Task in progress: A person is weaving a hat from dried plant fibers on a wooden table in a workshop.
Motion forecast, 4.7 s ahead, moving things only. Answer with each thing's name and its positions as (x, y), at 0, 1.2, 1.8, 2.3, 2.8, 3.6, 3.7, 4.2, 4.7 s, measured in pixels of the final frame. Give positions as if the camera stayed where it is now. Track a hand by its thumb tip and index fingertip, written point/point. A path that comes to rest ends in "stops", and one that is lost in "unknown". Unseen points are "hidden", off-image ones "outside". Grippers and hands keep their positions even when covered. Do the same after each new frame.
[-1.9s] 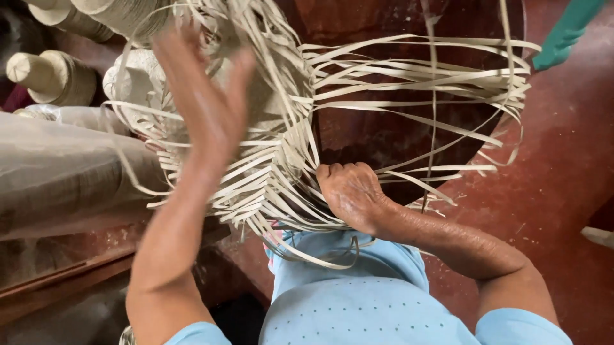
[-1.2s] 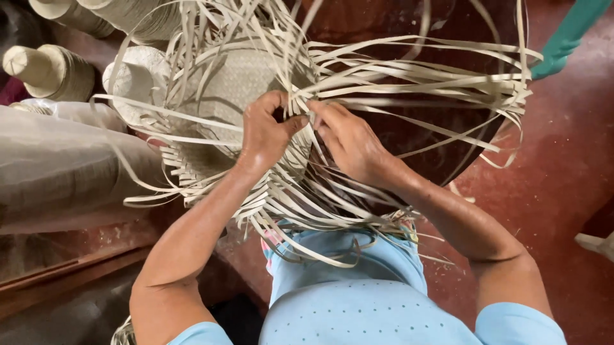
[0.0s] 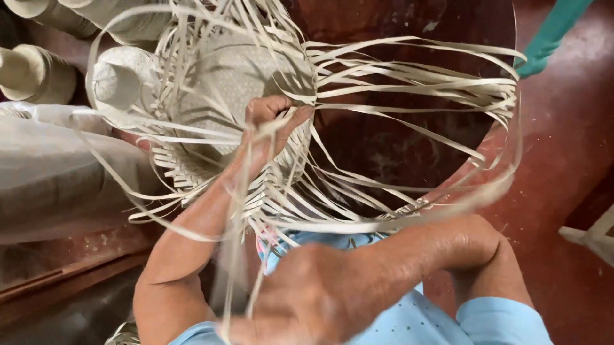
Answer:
partly woven straw hat with loose strips: (244, 105) (236, 110) (241, 111) (239, 113) (239, 115) (239, 111) (240, 111) (236, 110) (232, 113)
left hand: (307, 115)/(291, 117) (299, 125)/(285, 106) (290, 112)/(273, 128) unknown
right hand: (269, 309)/(243, 303) (354, 63)/(338, 73) (336, 121)/(335, 118) (298, 159)/(318, 164) (336, 132)/(338, 117) (291, 127)/(290, 136) (291, 127)/(289, 136) (299, 116)/(287, 108) (283, 117)/(287, 119)

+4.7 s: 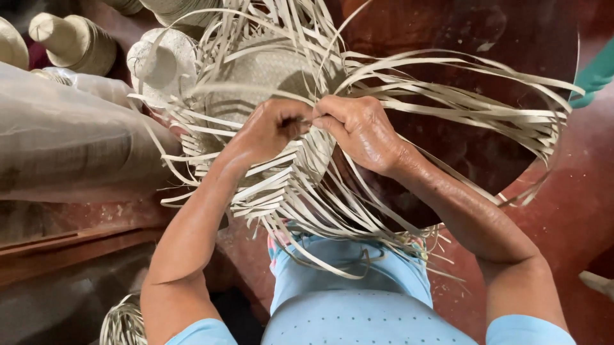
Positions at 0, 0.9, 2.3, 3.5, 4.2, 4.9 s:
left hand: (303, 134)/(313, 131) (314, 128)/(315, 135) (315, 135)/(316, 139) (319, 129)/(305, 141) (320, 139)/(309, 140) (323, 121)/(307, 139)
right hand: (314, 120)/(318, 123) (330, 134)/(328, 133) (340, 119)/(327, 114) (331, 149)/(332, 149) (346, 123)/(332, 107) (330, 102)/(345, 113)

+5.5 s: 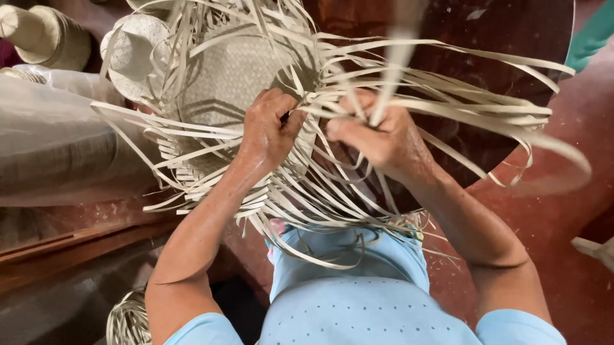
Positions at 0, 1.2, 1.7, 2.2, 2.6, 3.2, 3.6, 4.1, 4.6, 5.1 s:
left hand: (303, 112)/(291, 123) (307, 111)/(289, 125) (303, 107)/(293, 121) (306, 105)/(298, 95) (294, 92)/(310, 97) (241, 14)/outside (315, 107)/(303, 103) (310, 103)/(306, 85) (298, 87)/(292, 95) (304, 124)/(312, 105)
right hand: (331, 131)/(326, 130) (335, 108)/(332, 87) (325, 143)/(335, 144) (343, 245)/(331, 244) (337, 161)/(335, 170) (335, 170)/(333, 170) (322, 173)/(324, 174) (316, 109)/(301, 89) (306, 115)/(311, 107) (314, 112)/(309, 106)

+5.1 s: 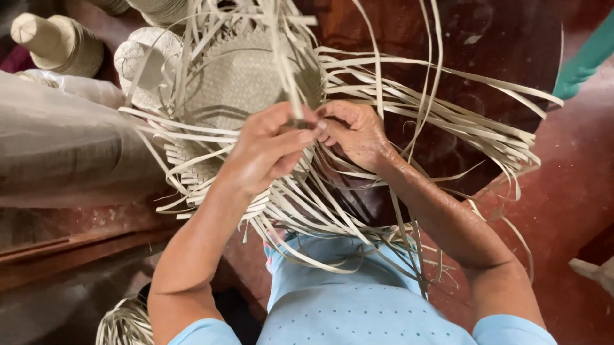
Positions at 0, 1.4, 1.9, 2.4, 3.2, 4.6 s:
left hand: (310, 134)/(318, 116) (293, 126)/(281, 127) (282, 131)/(285, 133) (280, 131)/(284, 132) (292, 127)/(293, 122) (300, 124)/(298, 129)
right hand: (319, 123)/(315, 118) (306, 123)/(305, 130) (304, 126)/(302, 134) (306, 123)/(295, 115) (295, 109)/(293, 111) (321, 119)/(307, 119)

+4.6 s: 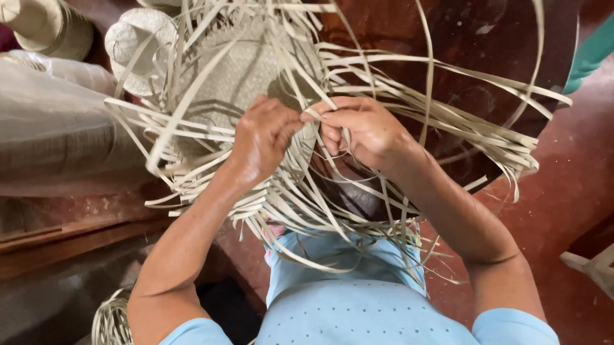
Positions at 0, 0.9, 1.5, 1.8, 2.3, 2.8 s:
left hand: (300, 121)/(298, 127) (300, 115)/(296, 129) (302, 112)/(292, 123) (303, 113)/(293, 124) (307, 117)/(292, 126) (304, 109)/(293, 121)
right hand: (323, 117)/(307, 116) (310, 118)/(308, 112) (316, 133)/(318, 142) (315, 127)/(315, 127) (328, 105)/(318, 94) (312, 100)/(308, 108)

